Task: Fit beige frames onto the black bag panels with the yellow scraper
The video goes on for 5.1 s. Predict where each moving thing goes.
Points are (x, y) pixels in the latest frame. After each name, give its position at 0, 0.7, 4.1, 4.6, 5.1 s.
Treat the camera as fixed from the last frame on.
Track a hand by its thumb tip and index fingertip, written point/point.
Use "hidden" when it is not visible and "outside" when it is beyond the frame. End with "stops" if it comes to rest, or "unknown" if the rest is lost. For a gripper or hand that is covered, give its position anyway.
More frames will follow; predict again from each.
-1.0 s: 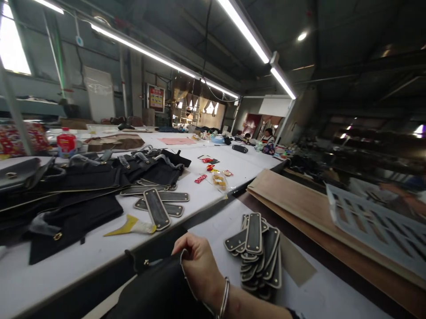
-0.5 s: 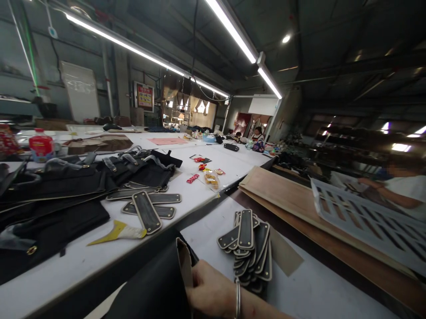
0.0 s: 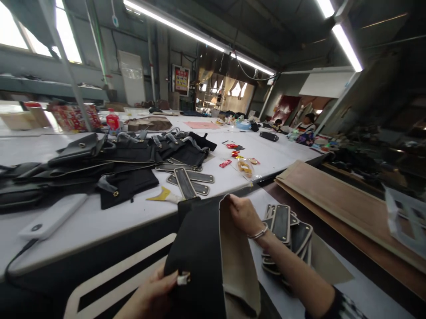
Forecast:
black bag body with beige lining: (206, 257) (158, 263) hidden (134, 281) (132, 278)
right hand: (230, 204)/(226, 209) (169, 220)/(168, 226) unknown

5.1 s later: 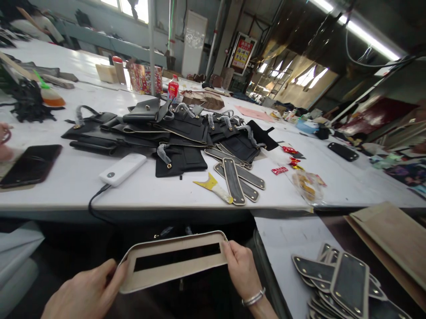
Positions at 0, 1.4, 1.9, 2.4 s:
right hand: (223, 240)/(231, 261) (222, 246)/(220, 254) (221, 240)/(230, 258) (217, 247)/(226, 260)

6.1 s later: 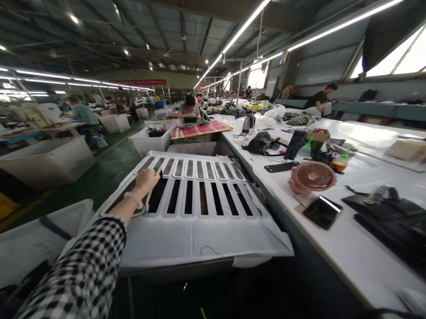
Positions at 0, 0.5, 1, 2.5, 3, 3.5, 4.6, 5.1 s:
beige-framed black panel with divider: (152, 191) (150, 182) (232, 197) hidden hidden hidden hidden hidden
left hand: (160, 176)/(155, 176) (152, 161)/(149, 163) (237, 172)/(236, 181) unknown

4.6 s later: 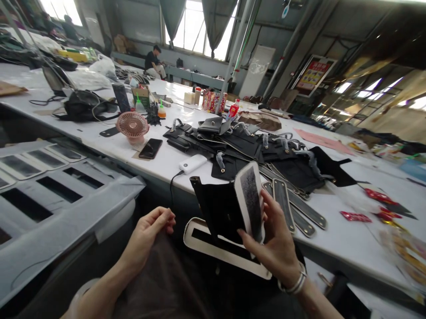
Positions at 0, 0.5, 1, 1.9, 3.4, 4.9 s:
black bag body with beige lining: (216, 254) (215, 252) (214, 257) (211, 266) stops
beige-framed black panel with divider: (243, 206) (236, 216) (229, 224) (223, 245) (227, 242) (228, 243)
left hand: (172, 211)/(175, 219) (181, 223)/(186, 227) unknown

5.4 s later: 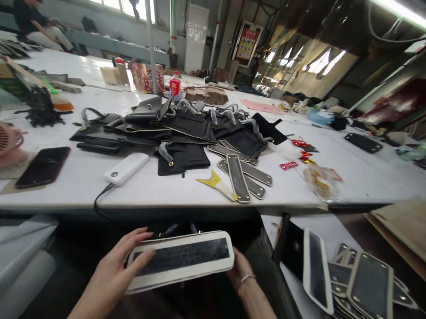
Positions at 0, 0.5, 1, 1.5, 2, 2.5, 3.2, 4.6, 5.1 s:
black bag body with beige lining: (183, 288) (178, 274) (182, 267) (183, 267) (179, 274) (175, 277) (178, 280) (180, 284) (179, 280)
left hand: (151, 247)/(151, 236) (219, 300)/(236, 257) (208, 274)/(236, 258) (221, 299)/(237, 255) (222, 288)/(235, 259) (217, 280)/(235, 256) (223, 267)/(231, 260) (139, 259)/(130, 258) (133, 255)/(129, 263)

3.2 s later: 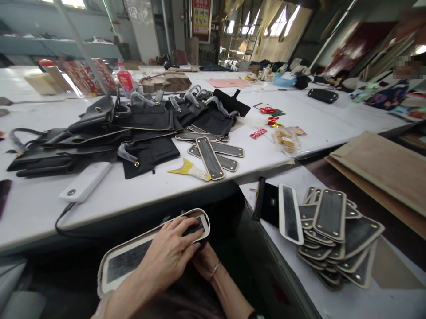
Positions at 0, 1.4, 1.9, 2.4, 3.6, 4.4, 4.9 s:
black bag body with beige lining: (158, 268) (159, 271) (158, 268) (139, 283) (154, 276) (139, 277) (161, 272)
beige-framed black panel with divider: (154, 250) (155, 250) (153, 248) (145, 252) (152, 253) (139, 255) (157, 252)
left hand: (196, 242)/(206, 234) (112, 264)/(108, 266) (104, 262)/(107, 271) (119, 252)/(134, 258) (111, 251)/(125, 253) (94, 272)/(113, 262) unknown
right hand: (193, 244)/(191, 235) (207, 217)/(204, 231) (200, 215)/(202, 229) (128, 263)/(113, 258) (115, 277)/(106, 275) (155, 229)/(155, 221) (201, 224)/(203, 226)

